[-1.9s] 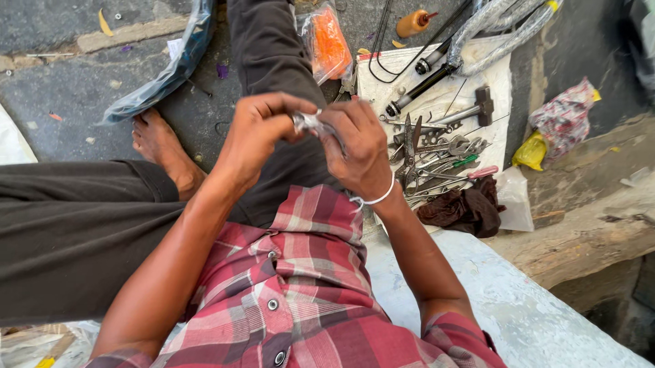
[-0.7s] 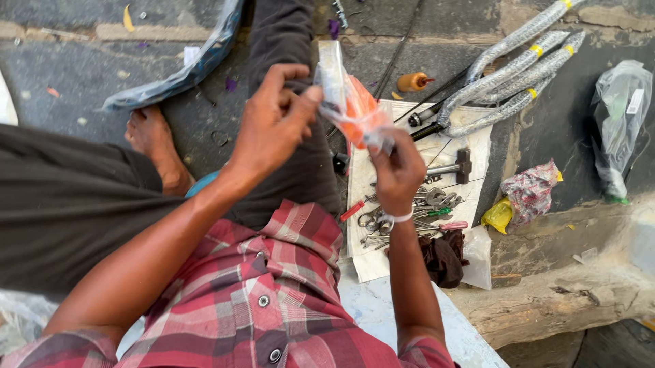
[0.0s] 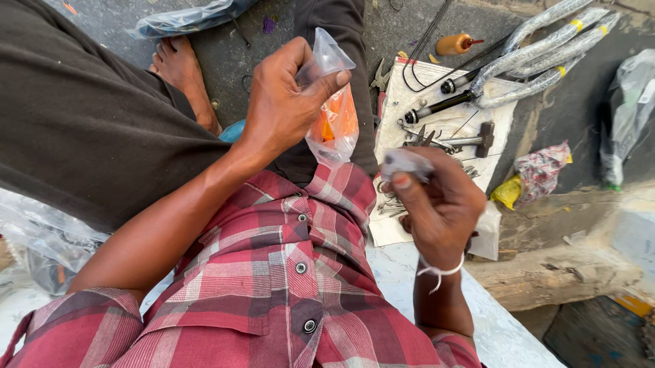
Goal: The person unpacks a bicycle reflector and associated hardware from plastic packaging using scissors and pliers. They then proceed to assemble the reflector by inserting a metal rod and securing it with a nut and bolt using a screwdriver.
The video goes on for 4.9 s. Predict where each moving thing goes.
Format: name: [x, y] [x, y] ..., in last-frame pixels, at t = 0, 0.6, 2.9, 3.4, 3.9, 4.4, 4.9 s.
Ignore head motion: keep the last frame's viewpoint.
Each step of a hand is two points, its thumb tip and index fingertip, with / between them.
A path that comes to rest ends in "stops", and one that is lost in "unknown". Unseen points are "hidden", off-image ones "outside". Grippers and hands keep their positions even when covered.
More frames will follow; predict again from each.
small clear hardware packet: [405, 164] [371, 154] hidden hidden hidden hidden hidden
clear bag of orange reflectors: [332, 102] [342, 101] [520, 136] stops
mudguard in blue-printed plastic wrap: [200, 16] [200, 16] outside outside [226, 43] [279, 29] [297, 24]
long metal bolt: [242, 33] [242, 33] [242, 33] [236, 22] [266, 43] [313, 76] [270, 63]
left hand: [348, 72]/[305, 80] [325, 60]/[313, 72] outside [224, 2]/outside outside [290, 62]/[274, 13] outside
right hand: [401, 173]/[402, 157] [371, 158]/[391, 146] [385, 110]/[389, 103] [398, 125]/[397, 122] [397, 118]/[403, 112] [332, 81]/[349, 38] [312, 65]/[308, 80]

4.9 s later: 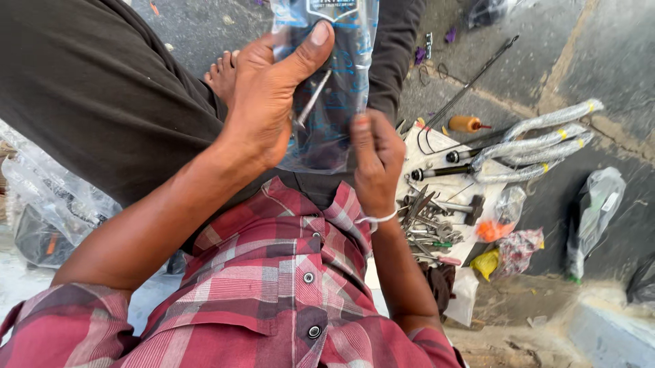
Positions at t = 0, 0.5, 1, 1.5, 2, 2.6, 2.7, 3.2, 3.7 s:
mudguard in blue-printed plastic wrap: [327, 66] [340, 68] [339, 86] [340, 85] [335, 91] [346, 104] [342, 104] [353, 91] [357, 75]
long metal bolt: [313, 99] [325, 115] hidden hidden hidden hidden hidden hidden hidden
red reflector with black housing: [385, 164] [385, 164] [385, 164] [385, 164] [393, 180] [390, 202] [390, 195] [369, 133] [345, 127]
left hand: [322, 35]/[333, 37] [335, 57]/[341, 64] [335, 64]/[329, 67] [333, 72]/[330, 64] [331, 77]/[326, 58] [344, 85]/[349, 89] [344, 86]/[349, 88] [354, 90]/[363, 101] [353, 91]/[363, 104]
right hand: [358, 113]/[348, 122] [364, 123]/[375, 110] [435, 126]/[430, 131] [384, 164]/[397, 152] [385, 185]/[398, 180] [383, 218]/[388, 186] [384, 210]/[395, 183] [358, 152]/[402, 129] [356, 149]/[398, 134]

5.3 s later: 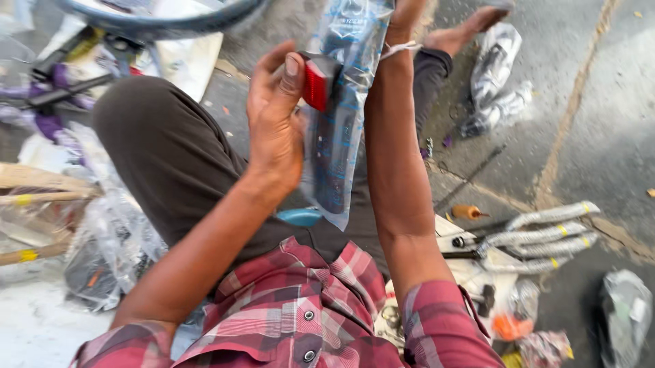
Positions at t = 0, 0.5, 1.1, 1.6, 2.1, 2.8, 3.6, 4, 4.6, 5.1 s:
mudguard in blue-printed plastic wrap: [345, 82] [325, 96] [337, 140] [340, 159] [333, 176] [323, 165] [266, 118] [270, 120] [273, 124] [278, 131]
red reflector with black housing: [320, 82] [317, 114] [314, 141] [316, 159] [312, 164] [279, 147] [240, 128] [246, 127] [249, 131] [256, 139]
left hand: [290, 66]/[300, 58] [303, 57]/[322, 67] [335, 154]/[334, 151] [335, 174]/[332, 168] [332, 178]/[331, 174] [322, 178]/[322, 174] [267, 129]/[251, 117] [271, 130]/[253, 116] [272, 134]/[254, 118] [279, 144]/[278, 140]

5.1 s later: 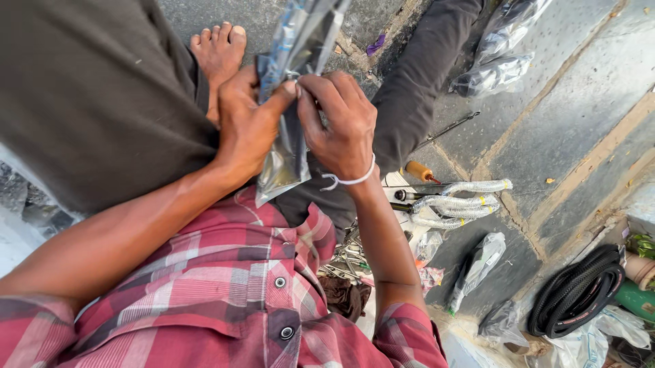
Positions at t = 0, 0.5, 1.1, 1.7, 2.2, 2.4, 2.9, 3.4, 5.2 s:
mudguard in blue-printed plastic wrap: [297, 66] [297, 74] [303, 80] [305, 80] [304, 76] [308, 77] [306, 80] [306, 83] [290, 62]
red reflector with black housing: [263, 67] [266, 83] [273, 90] [275, 88] [275, 86] [277, 87] [276, 87] [274, 89] [258, 42]
small metal nut: [298, 86] [288, 94] hidden hidden hidden hidden hidden hidden [289, 52]
left hand: [293, 87]/[292, 79] [294, 104]/[288, 105] [298, 110]/[296, 107] [296, 115]/[294, 110] [295, 114]/[294, 108] [294, 115]/[294, 107] [297, 116]/[295, 109] [296, 120]/[298, 109] [294, 66]/[280, 68]
right hand: [306, 87]/[307, 78] [295, 109]/[294, 91] [299, 107]/[296, 89] [295, 104]/[298, 95] [294, 99]/[304, 97] [294, 99]/[302, 96] [319, 115]/[307, 91] [299, 101]/[307, 99] [367, 174]/[366, 166]

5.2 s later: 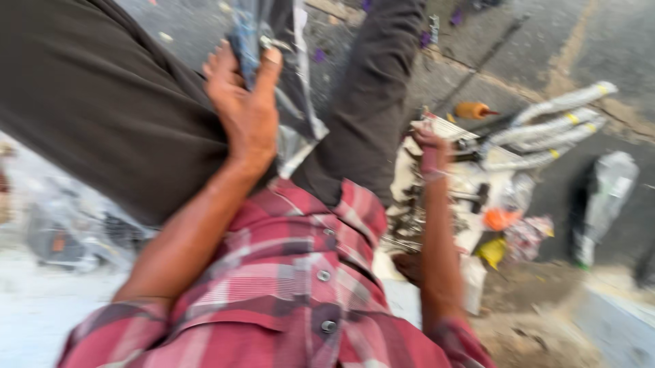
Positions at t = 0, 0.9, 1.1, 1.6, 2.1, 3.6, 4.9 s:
red reflector with black housing: [234, 46] [232, 48] [234, 45] [231, 48] [234, 50] [242, 47] [248, 54]
pink-handled pliers: [425, 125] [324, 78] [326, 83] [337, 65] [329, 74] [337, 83] [330, 88]
small metal nut: [266, 42] [265, 55] [265, 53] [264, 46] [266, 50] [276, 52] hidden
left hand: [275, 52]/[265, 61] [269, 64]/[268, 65] [268, 62]/[266, 63] [271, 59]/[267, 61] [274, 62]/[271, 59] [278, 65]/[274, 62] [282, 66]/[279, 73]
right hand: [422, 136]/[418, 129] [398, 107]/[395, 76] [373, 131]/[389, 100] [414, 103]/[428, 83] [391, 115]/[400, 102] [381, 129]/[396, 108] [370, 126]/[401, 125]

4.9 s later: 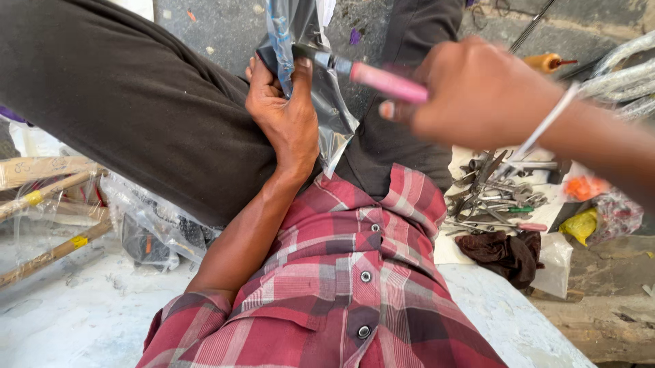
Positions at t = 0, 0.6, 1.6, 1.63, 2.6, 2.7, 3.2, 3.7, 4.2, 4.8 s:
mudguard in blue-printed plastic wrap: [297, 49] [293, 51] [300, 56] [302, 57] [320, 58] [320, 59] [320, 62] stops
red reflector with black housing: [266, 54] [264, 57] [271, 58] [273, 59] [287, 61] stops
pink-handled pliers: [354, 71] [354, 63] [358, 63] [360, 63] [372, 79] [373, 77] [374, 77] [370, 91] [372, 76] [370, 79]
small metal nut: hidden [293, 56] [298, 55] [300, 55] [317, 61] [317, 61] [317, 64] [316, 62] [316, 60] [317, 66]
left hand: [301, 59]/[299, 66] [300, 62]/[298, 63] [305, 65]/[304, 71] [306, 65]/[304, 71] [319, 76]/[301, 55] [317, 76]/[294, 49] [321, 74]/[315, 72] [321, 77]/[308, 66] [318, 74]/[315, 72] [321, 77]/[318, 78]
right hand: [402, 103]/[439, 95] [441, 60]/[465, 48] [434, 46]/[466, 43] [433, 45]/[471, 45] [437, 128]/[445, 94] [447, 122]/[454, 87] [460, 99]/[484, 98] [407, 154]/[441, 142] [447, 116]/[455, 83] [449, 123]/[476, 103]

